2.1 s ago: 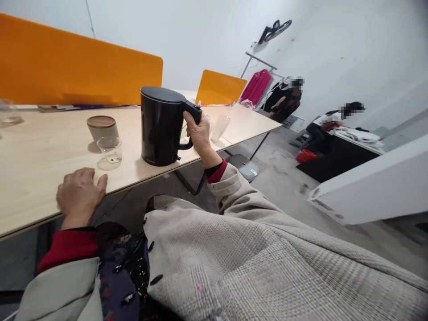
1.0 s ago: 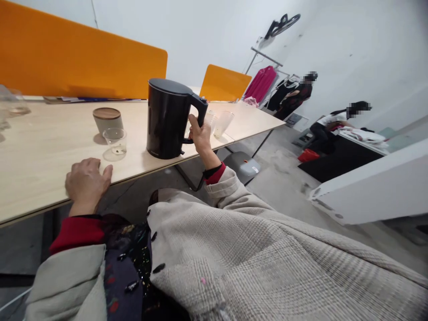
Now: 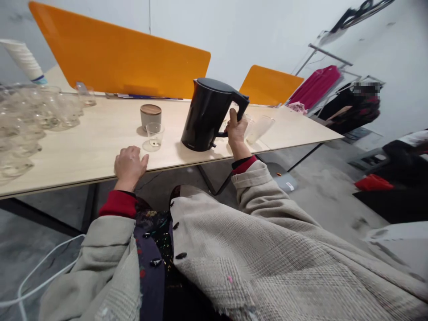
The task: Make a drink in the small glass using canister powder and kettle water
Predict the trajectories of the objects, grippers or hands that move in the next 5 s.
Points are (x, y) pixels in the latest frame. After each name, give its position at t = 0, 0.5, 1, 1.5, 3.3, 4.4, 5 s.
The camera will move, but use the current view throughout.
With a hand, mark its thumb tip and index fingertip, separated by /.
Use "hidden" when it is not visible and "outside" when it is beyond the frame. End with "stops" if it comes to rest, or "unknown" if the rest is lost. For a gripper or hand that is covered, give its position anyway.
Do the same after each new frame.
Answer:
black electric kettle: (207, 115) (205, 111) (206, 109) (204, 108) (310, 124) (288, 116) (288, 116)
right hand: (235, 106)/(228, 114) (229, 103)/(223, 110) (244, 130)/(242, 131) (234, 102)/(228, 110) (333, 114)/(328, 119) (304, 116)/(305, 122) (253, 132)/(265, 131)

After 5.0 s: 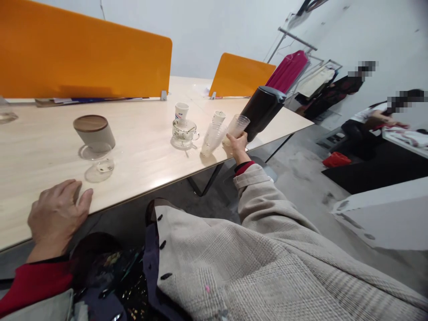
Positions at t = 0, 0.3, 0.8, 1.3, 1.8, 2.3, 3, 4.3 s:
tall clear ribbed cup: (237, 129) (226, 129) (222, 133) stops
long thin metal spoon: (186, 150) (186, 150) (186, 150) (171, 139) (147, 122) (102, 160) (103, 159) (109, 158)
left hand: (88, 187)/(82, 182) (88, 187)/(83, 183) (89, 189)/(83, 184) (92, 192)/(91, 186) (94, 193)/(93, 187) (98, 190)/(86, 175) (108, 173)/(98, 154) (115, 178)/(104, 157)
right hand: (226, 134)/(237, 132) (220, 135)/(227, 131) (236, 131)/(238, 130) (188, 129)/(188, 129) (173, 111)/(171, 116) (99, 135)/(111, 145) (100, 138)/(106, 147) (115, 143)/(116, 151)

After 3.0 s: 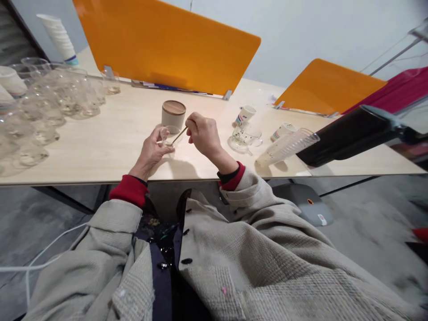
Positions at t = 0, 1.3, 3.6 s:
long thin metal spoon: (179, 136) (184, 138) (253, 131)
right hand: (183, 118)/(184, 127) (196, 125)/(192, 133) (266, 136)/(259, 135)

